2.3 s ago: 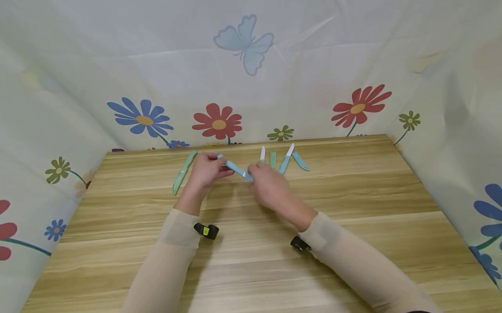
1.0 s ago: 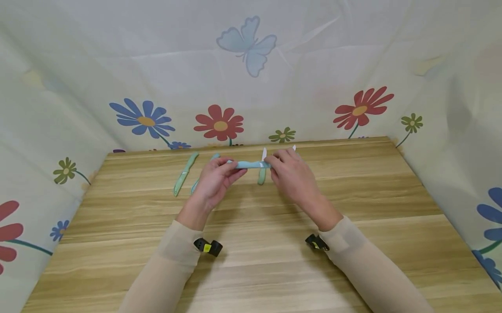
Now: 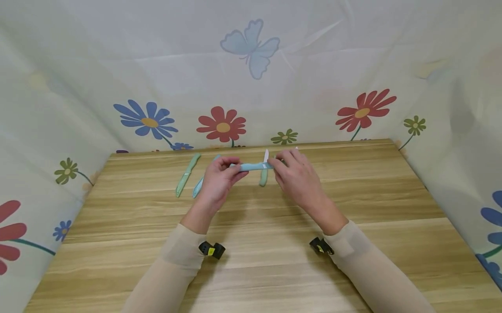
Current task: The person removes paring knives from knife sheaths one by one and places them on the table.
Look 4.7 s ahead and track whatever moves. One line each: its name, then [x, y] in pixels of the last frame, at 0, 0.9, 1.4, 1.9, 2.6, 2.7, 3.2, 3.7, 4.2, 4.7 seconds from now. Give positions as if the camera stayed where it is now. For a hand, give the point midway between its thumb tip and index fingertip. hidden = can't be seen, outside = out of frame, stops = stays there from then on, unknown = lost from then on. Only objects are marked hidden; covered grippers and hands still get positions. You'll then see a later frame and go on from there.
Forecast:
blue paring knife: [257, 166] [257, 164] [258, 166] [258, 167] [258, 168] [258, 168] [258, 172] [257, 176] stops
blue knife sheath: [270, 165] [270, 164] [269, 166] [268, 167] [266, 169] [266, 169] [266, 173] [267, 177] stops
left hand: [236, 162] [244, 161] [249, 167] [248, 166] [248, 167] [249, 167] [248, 171] [248, 176] stops
right hand: [266, 164] [266, 163] [265, 165] [264, 165] [261, 167] [261, 167] [260, 171] [261, 176] stops

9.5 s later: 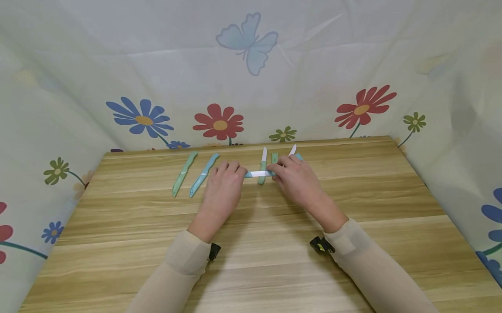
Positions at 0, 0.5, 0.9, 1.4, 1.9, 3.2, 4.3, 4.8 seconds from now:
blue paring knife: [249, 174] [248, 173] [248, 174] [246, 173] [245, 172] [235, 163] [236, 158] [239, 158]
blue knife sheath: [272, 173] [273, 172] [274, 171] [275, 171] [277, 170] [273, 162] [253, 150] hidden
left hand: [238, 174] [237, 174] [236, 174] [234, 173] [233, 172] [225, 169] [230, 165] [231, 165]
right hand: [265, 173] [266, 172] [267, 171] [268, 170] [270, 169] [265, 162] [249, 157] [247, 159]

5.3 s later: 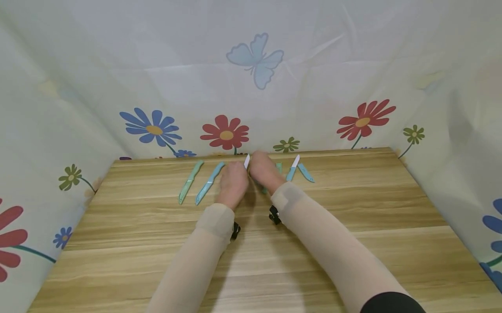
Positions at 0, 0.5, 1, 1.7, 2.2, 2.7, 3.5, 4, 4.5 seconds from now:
blue paring knife: [212, 178] [212, 178] [212, 178] [212, 178] [212, 178] [212, 178] [212, 178] [227, 167] [227, 167]
left hand: [237, 172] [238, 173] [239, 175] [242, 177] [242, 174] [234, 173] [218, 165] [218, 168] [215, 166]
right hand: [251, 169] [249, 168] [251, 171] [253, 168] [253, 177] [253, 186] [248, 197] [244, 200] [242, 198]

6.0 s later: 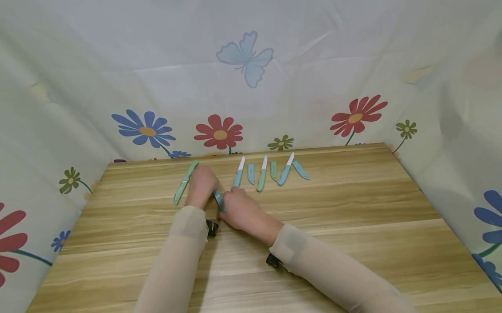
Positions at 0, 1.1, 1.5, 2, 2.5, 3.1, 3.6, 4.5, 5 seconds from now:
blue paring knife: [217, 196] [228, 182] [235, 176] [247, 174] [253, 172] [258, 175] [258, 174] [256, 171] [257, 176]
blue knife sheath: [222, 206] [236, 190] [245, 184] [258, 179] [265, 174] stops
left hand: [206, 184] [213, 167] [217, 163] [228, 165] [234, 168] [237, 170] [238, 171] [245, 167] [250, 173]
right hand: [221, 210] [236, 193] [243, 186] [256, 179] [265, 173] stops

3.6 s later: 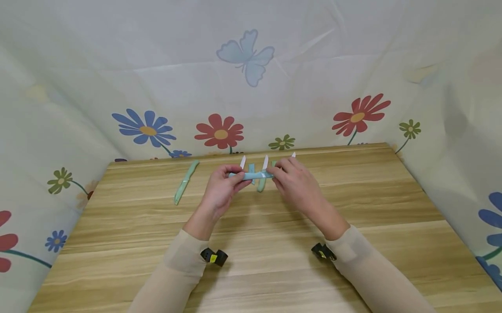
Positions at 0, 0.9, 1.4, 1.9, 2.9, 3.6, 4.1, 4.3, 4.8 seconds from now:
left hand: [239, 170] [245, 167] [251, 173] [249, 174] stops

